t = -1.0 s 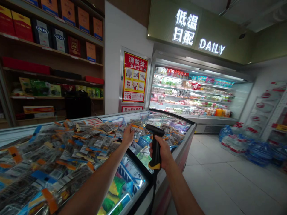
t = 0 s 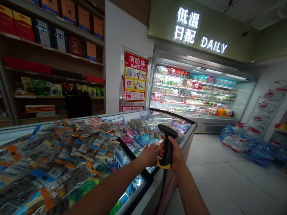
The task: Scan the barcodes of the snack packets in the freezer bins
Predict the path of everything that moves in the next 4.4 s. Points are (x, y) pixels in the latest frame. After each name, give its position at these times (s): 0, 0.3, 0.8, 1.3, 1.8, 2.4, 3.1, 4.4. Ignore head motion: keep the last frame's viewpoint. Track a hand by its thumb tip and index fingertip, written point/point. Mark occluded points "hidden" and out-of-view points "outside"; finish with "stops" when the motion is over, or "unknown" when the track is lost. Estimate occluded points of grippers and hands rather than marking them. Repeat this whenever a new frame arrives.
black and yellow barcode scanner: (167, 145) (166, 146) (157, 145) (168, 144) (167, 143) (158, 146) (154, 145) (153, 144)
clear snack packet with orange edge: (159, 145) (145, 134) (140, 131) (146, 129) hidden hidden hidden hidden
left hand: (161, 161)/(162, 150) (142, 135)/(145, 135) (136, 135)/(138, 132) (142, 135)/(139, 131) (138, 130)/(137, 126) (134, 136)/(132, 135) (135, 131)/(136, 128) (123, 137)/(120, 133)
right hand: (168, 137)/(162, 140) (167, 137)/(162, 138) (157, 134)/(153, 137) (169, 134)/(164, 137) (168, 134)/(164, 137) (159, 135)/(155, 138) (155, 134)/(151, 138) (153, 134)/(150, 138)

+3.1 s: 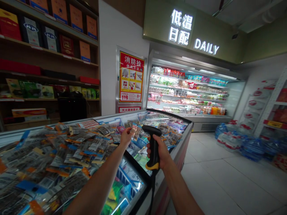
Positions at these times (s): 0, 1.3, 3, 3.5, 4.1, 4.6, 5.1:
black and yellow barcode scanner: (153, 146) (152, 145) (159, 142) (138, 150) (138, 152) (146, 146) (163, 138)
small clear snack packet: hidden (105, 131) (139, 131) hidden hidden hidden hidden
clear snack packet with blue edge: hidden hidden hidden (100, 139) (113, 135) (125, 132) (135, 129)
left hand: (133, 133)/(133, 129) (121, 139)/(117, 135) (139, 134)/(138, 129) (105, 146)/(98, 141) (110, 134)/(110, 131) (124, 131)/(122, 126) (136, 132)/(136, 129)
right hand: (154, 135)/(149, 139) (151, 135)/(149, 139) (158, 133)/(155, 137) (138, 138)/(134, 145) (138, 138)/(134, 147) (146, 132)/(143, 139) (163, 128)/(160, 132)

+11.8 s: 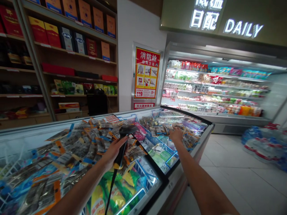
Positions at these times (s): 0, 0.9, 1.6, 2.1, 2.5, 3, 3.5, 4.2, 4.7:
black and yellow barcode scanner: (122, 146) (125, 142) (126, 144) (132, 146) (133, 146) (135, 147) (131, 139) (117, 141) (121, 141)
clear snack packet with orange edge: (136, 153) (134, 153) (149, 138) (156, 132) (156, 132) (157, 132) (172, 128) hidden hidden
clear snack packet with tan edge: hidden hidden hidden hidden hidden hidden hidden (129, 140) (143, 133)
left hand: (129, 137)/(129, 144) (130, 136)/(130, 142) (132, 136)/(133, 142) (137, 140)/(138, 146) (138, 140)/(138, 147) (141, 142)/(140, 148) (136, 132)/(137, 138) (124, 132)/(123, 139) (127, 132)/(127, 139)
right hand: (172, 130)/(173, 128) (140, 152)/(141, 150) (152, 139)/(150, 135) (158, 135)/(157, 131) (159, 135)/(158, 131) (159, 135)/(158, 131) (176, 128)/(176, 124) (136, 133)/(138, 138) (149, 127)/(150, 124)

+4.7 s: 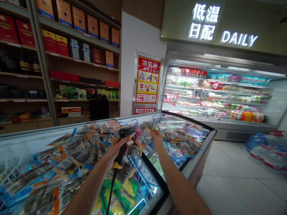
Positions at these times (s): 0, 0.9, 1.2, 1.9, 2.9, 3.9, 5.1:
black and yellow barcode scanner: (122, 146) (132, 148) (134, 148) (135, 148) (128, 146) (121, 144) (133, 147)
clear snack packet with tan edge: (144, 139) (156, 136) (160, 135) (162, 132) hidden hidden hidden
clear snack packet with tan edge: (134, 150) (134, 150) hidden hidden hidden hidden (159, 134)
left hand: (129, 137)/(128, 144) (137, 140)/(138, 145) (140, 141)/(140, 147) (142, 140)/(140, 146) (135, 137)/(134, 144) (128, 135)/(127, 143) (138, 136)/(140, 142)

